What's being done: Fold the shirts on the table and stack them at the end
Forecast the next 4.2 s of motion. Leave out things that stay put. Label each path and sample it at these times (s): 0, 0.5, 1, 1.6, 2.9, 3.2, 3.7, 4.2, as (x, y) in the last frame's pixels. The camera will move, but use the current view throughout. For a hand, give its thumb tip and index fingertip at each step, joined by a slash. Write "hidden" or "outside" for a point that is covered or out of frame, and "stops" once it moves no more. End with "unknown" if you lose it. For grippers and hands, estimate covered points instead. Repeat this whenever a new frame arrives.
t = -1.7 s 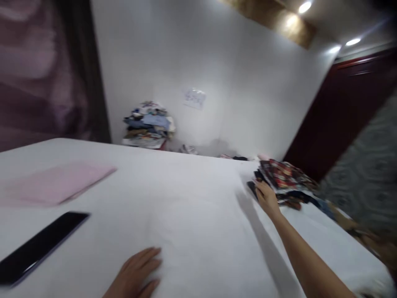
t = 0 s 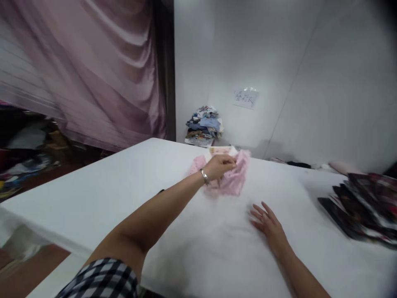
pink polka-dot shirt with white collar: (227, 175) (257, 199) (245, 221) (265, 201) (262, 227) (256, 224) (248, 224) (262, 206)
left hand: (231, 165)/(230, 166) (219, 160)/(215, 163) (206, 181)/(203, 183) (205, 123)/(202, 127) (226, 222)/(225, 223) (219, 217)/(217, 221) (204, 203)/(197, 199) (199, 197)/(199, 200)
right hand: (264, 213)/(258, 203) (297, 213)/(295, 211) (281, 276)/(272, 251) outside/(396, 198) (323, 210)/(319, 217) (277, 200)/(275, 205) (220, 181)/(223, 185) (295, 143)/(296, 147)

